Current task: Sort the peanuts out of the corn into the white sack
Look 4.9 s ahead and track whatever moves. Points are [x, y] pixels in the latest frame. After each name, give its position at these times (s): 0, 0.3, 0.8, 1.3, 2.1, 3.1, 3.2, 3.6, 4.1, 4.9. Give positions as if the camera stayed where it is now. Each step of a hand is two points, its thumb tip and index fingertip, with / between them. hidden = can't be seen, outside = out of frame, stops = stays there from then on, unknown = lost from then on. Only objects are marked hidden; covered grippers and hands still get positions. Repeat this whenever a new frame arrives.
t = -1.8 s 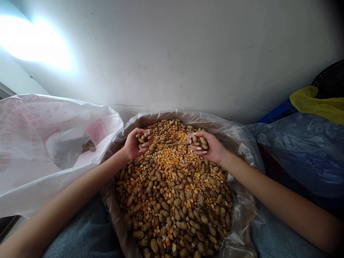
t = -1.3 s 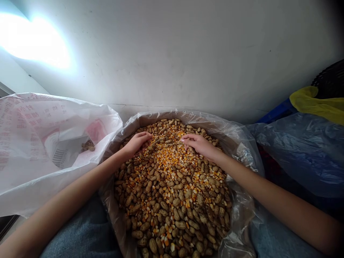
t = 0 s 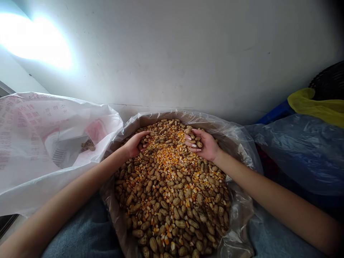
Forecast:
handful of peanuts in shells: [144, 143] [144, 143] [145, 145] [122, 146] [74, 147] hidden hidden hidden hidden hidden
handful of peanuts in shells: [194, 138] [196, 139] [189, 151] [191, 150] hidden hidden hidden hidden hidden hidden
left hand: [150, 133]/[151, 135] [151, 134]/[153, 136] [152, 136]/[153, 138] [110, 118]/[108, 118] [161, 160]/[167, 154] [159, 165]/[156, 163] [159, 168]/[156, 163] [152, 154]/[160, 155] [161, 177]/[162, 175] [154, 174]/[149, 167]
right hand: [193, 131]/[191, 135] [195, 128]/[191, 135] [185, 154]/[187, 154] [185, 153]/[187, 153] [86, 121]/[86, 122] [171, 164]/[173, 163] [172, 161]/[173, 160] [178, 158]/[178, 162] [175, 166]/[175, 166] [181, 178]/[183, 175]

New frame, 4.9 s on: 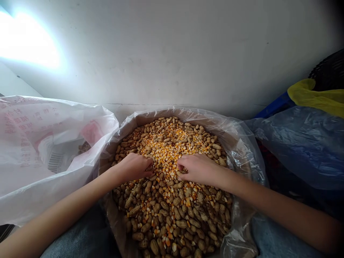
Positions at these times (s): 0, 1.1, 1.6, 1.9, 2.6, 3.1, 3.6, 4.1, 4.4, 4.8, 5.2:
handful of peanuts in shells: hidden [145, 161] hidden hidden hidden [153, 173] [151, 169] [149, 165] [147, 163] [145, 155] [143, 159]
handful of peanuts in shells: hidden [187, 158] [183, 164] [180, 167] [175, 174] [181, 166] [175, 173] [170, 178] [185, 162] [187, 157] [189, 161]
left hand: [152, 174]/[148, 168] [152, 156]/[151, 162] [155, 183]/[153, 177] [160, 179]/[159, 179] [155, 181]/[147, 180] [161, 182]/[159, 187] [158, 163]/[159, 166] [157, 183]/[154, 183] [153, 157]/[158, 159] [147, 141]/[150, 151] [154, 151]/[154, 155]
right hand: [180, 178]/[183, 174] [185, 148]/[184, 160] [181, 191]/[176, 186] [177, 188]/[175, 187] [171, 183]/[169, 179] [173, 160]/[172, 165] [167, 182]/[169, 183] [165, 186]/[164, 182] [179, 156]/[174, 156] [179, 147]/[178, 153] [177, 154]/[180, 160]

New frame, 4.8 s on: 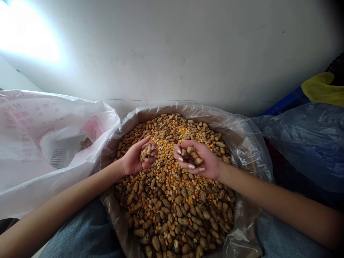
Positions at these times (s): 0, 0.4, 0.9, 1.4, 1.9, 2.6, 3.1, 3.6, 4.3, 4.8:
handful of peanuts in shells: [147, 152] [146, 156] [146, 160] [146, 165] [142, 154] [144, 154] [143, 157] [158, 178] [163, 185] [149, 155]
handful of peanuts in shells: [191, 155] [193, 159] [196, 158] [199, 157] hidden hidden [180, 179] [181, 180] [182, 181] [194, 157]
left hand: [150, 137]/[152, 148] [156, 148]/[156, 152] [145, 192]/[138, 187] [156, 159]/[155, 166] [152, 146]/[152, 152] [152, 146]/[152, 151] [153, 150]/[159, 152] [164, 184]/[165, 183] [169, 198]/[174, 198] [154, 148]/[158, 150]
right hand: [183, 144]/[182, 151] [181, 151]/[184, 158] [181, 176]/[180, 172] [187, 147]/[194, 157] [195, 185]/[193, 183] [165, 206]/[164, 194] [169, 172]/[169, 182] [179, 184]/[176, 185] [178, 196]/[176, 191] [186, 146]/[188, 157]

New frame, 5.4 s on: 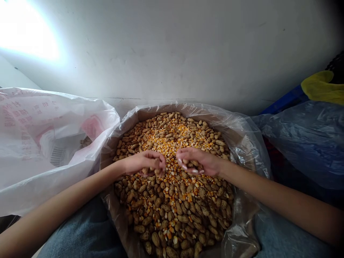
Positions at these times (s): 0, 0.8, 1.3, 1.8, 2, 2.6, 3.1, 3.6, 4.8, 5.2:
handful of peanuts in shells: [152, 168] hidden hidden [152, 169] [102, 130] hidden hidden hidden hidden hidden
handful of peanuts in shells: [190, 163] [176, 173] [174, 182] [176, 180] [177, 178] [127, 163] [76, 148] hidden hidden hidden
left hand: [163, 166]/[165, 170] [161, 204]/[161, 203] [164, 202]/[164, 203] [157, 176]/[162, 175] [115, 133]/[116, 125] [132, 154]/[136, 142] [150, 184]/[152, 180] [154, 133]/[155, 132] unknown
right hand: [180, 158]/[181, 164] [170, 184]/[171, 182] [175, 186]/[176, 183] [174, 185]/[174, 181] [174, 183]/[174, 181] [160, 143]/[159, 143] [74, 115]/[82, 121] [184, 136]/[182, 138] [190, 163]/[197, 162] [190, 161]/[194, 161]

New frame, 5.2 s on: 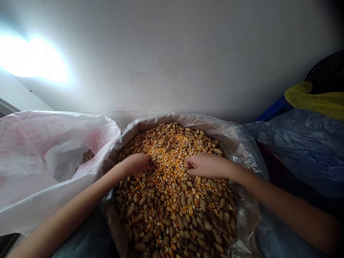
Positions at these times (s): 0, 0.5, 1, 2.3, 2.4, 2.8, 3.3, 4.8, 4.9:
handful of peanuts in shells: hidden [188, 156] [186, 161] [195, 156] [195, 154] hidden hidden hidden hidden
left hand: [150, 168]/[149, 164] [148, 163]/[151, 163] [151, 154]/[146, 161] [139, 141]/[142, 151] [145, 147]/[145, 154] [141, 161]/[143, 160] [141, 162]/[145, 160] [138, 149]/[135, 150] [136, 149]/[134, 149]
right hand: [189, 172]/[192, 172] [186, 149]/[179, 151] [182, 169]/[184, 167] [184, 146]/[191, 155] [185, 145]/[191, 154] [187, 146]/[193, 152] [199, 161]/[205, 162] [200, 143]/[202, 140] [200, 144]/[202, 140]

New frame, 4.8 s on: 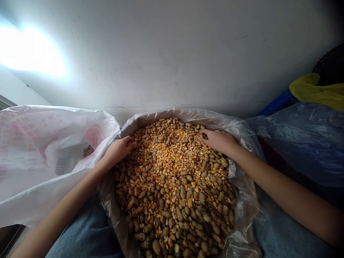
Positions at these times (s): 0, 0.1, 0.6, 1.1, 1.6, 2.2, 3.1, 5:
handful of peanuts in shells: hidden hidden hidden [220, 128] [217, 134] [216, 134] hidden [215, 142]
left hand: [138, 143]/[135, 145] [136, 143]/[134, 144] [137, 149]/[134, 148] [137, 141]/[136, 144] [135, 141]/[138, 143] [140, 152]/[132, 151] [141, 145]/[135, 149] [95, 133]/[80, 128]
right hand: [201, 137]/[202, 134] [201, 139]/[203, 135] [202, 134]/[205, 137] [214, 122]/[215, 126] [207, 125]/[213, 130] [205, 126]/[210, 128] [212, 142]/[210, 135] [205, 134]/[205, 134]

